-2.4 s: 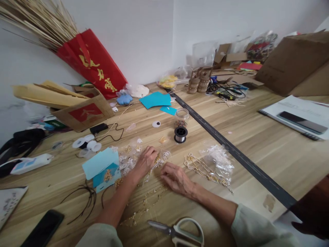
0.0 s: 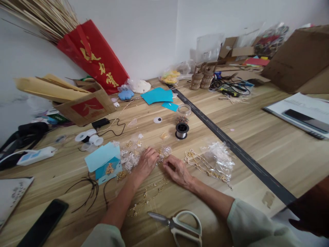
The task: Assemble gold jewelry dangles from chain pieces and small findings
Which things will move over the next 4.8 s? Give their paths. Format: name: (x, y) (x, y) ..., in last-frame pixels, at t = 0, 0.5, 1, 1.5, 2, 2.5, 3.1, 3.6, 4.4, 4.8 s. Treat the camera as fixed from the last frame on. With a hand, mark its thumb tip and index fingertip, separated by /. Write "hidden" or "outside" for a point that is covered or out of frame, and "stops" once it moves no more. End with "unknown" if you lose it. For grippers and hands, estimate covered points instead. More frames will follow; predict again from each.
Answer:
thin gold jewelry dangle: (163, 164) (163, 164) (163, 164) (162, 163) (162, 164) (162, 165) (159, 172) (157, 176) stops
small jewelry finding: hidden hidden hidden (154, 162) (154, 162) (152, 163) (151, 169) (155, 173) stops
left hand: (159, 156)/(160, 160) (159, 157)/(160, 160) (160, 157)/(160, 161) (153, 162)/(155, 162) (152, 162)/(156, 164) (150, 163)/(153, 162) (151, 171)/(151, 169) (155, 175)/(153, 174) stops
right hand: (165, 165)/(164, 168) (165, 165)/(164, 168) (165, 166)/(165, 168) (165, 166)/(164, 168) (165, 167)/(164, 169) (165, 167)/(164, 169) (162, 171)/(161, 174) (160, 176)/(158, 179) stops

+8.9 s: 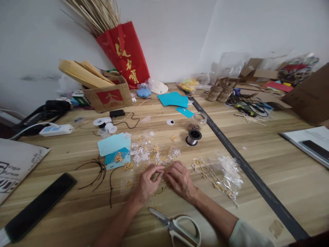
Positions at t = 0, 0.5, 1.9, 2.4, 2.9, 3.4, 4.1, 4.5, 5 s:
thin gold jewelry dangle: (164, 172) (165, 171) (170, 170) (169, 174) (167, 178) (165, 178) stops
left hand: (160, 173)/(165, 169) (161, 171)/(166, 167) (165, 154)/(165, 158) (161, 171)/(160, 173) (162, 174)/(161, 175) stops
right hand: (167, 174)/(164, 176) (169, 172)/(166, 175) (172, 170)/(170, 173) (172, 175)/(170, 177) (170, 178)/(168, 180) stops

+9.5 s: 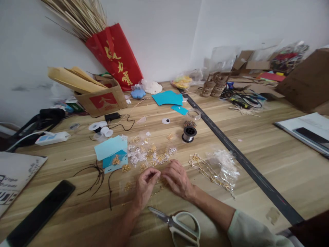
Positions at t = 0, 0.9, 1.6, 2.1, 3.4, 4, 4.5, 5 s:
thin gold jewelry dangle: (160, 174) (166, 168) (166, 168) (164, 172) (161, 175) stops
small jewelry finding: hidden hidden hidden (154, 167) (159, 173) stops
left hand: (161, 173)/(160, 177) (161, 155)/(161, 159) (160, 153)/(161, 157) (155, 168)/(154, 171) (160, 174)/(159, 176) stops
right hand: (165, 176)/(162, 176) (168, 168)/(166, 170) (168, 168)/(166, 170) (167, 173)/(165, 175) (165, 178)/(163, 180) stops

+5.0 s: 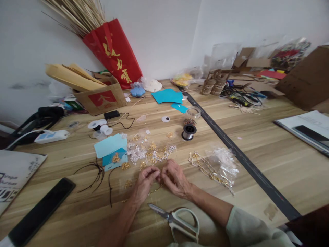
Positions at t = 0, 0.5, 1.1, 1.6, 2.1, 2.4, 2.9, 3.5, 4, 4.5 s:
thin gold jewelry dangle: (160, 172) (160, 171) (169, 156) (170, 155) (170, 155) (170, 155) (172, 154) (173, 155) (172, 154) (169, 157)
small jewelry finding: hidden hidden hidden hidden hidden hidden hidden hidden (163, 156) (156, 162)
left hand: (160, 172)/(160, 174) (160, 171)/(159, 173) (153, 163)/(153, 163) (160, 158)/(163, 159) (158, 159)/(161, 161) (161, 158)/(163, 159) (169, 156)/(170, 159) (167, 156)/(167, 160) (162, 156)/(164, 158) (155, 163)/(157, 164)
right hand: (164, 175)/(163, 178) (164, 174)/(163, 176) (171, 156)/(172, 160) (172, 156)/(172, 158) (171, 156)/(172, 159) (172, 156)/(172, 158) (174, 154)/(174, 157) (174, 154)/(174, 157) (173, 155)/(173, 158) (170, 159)/(171, 162)

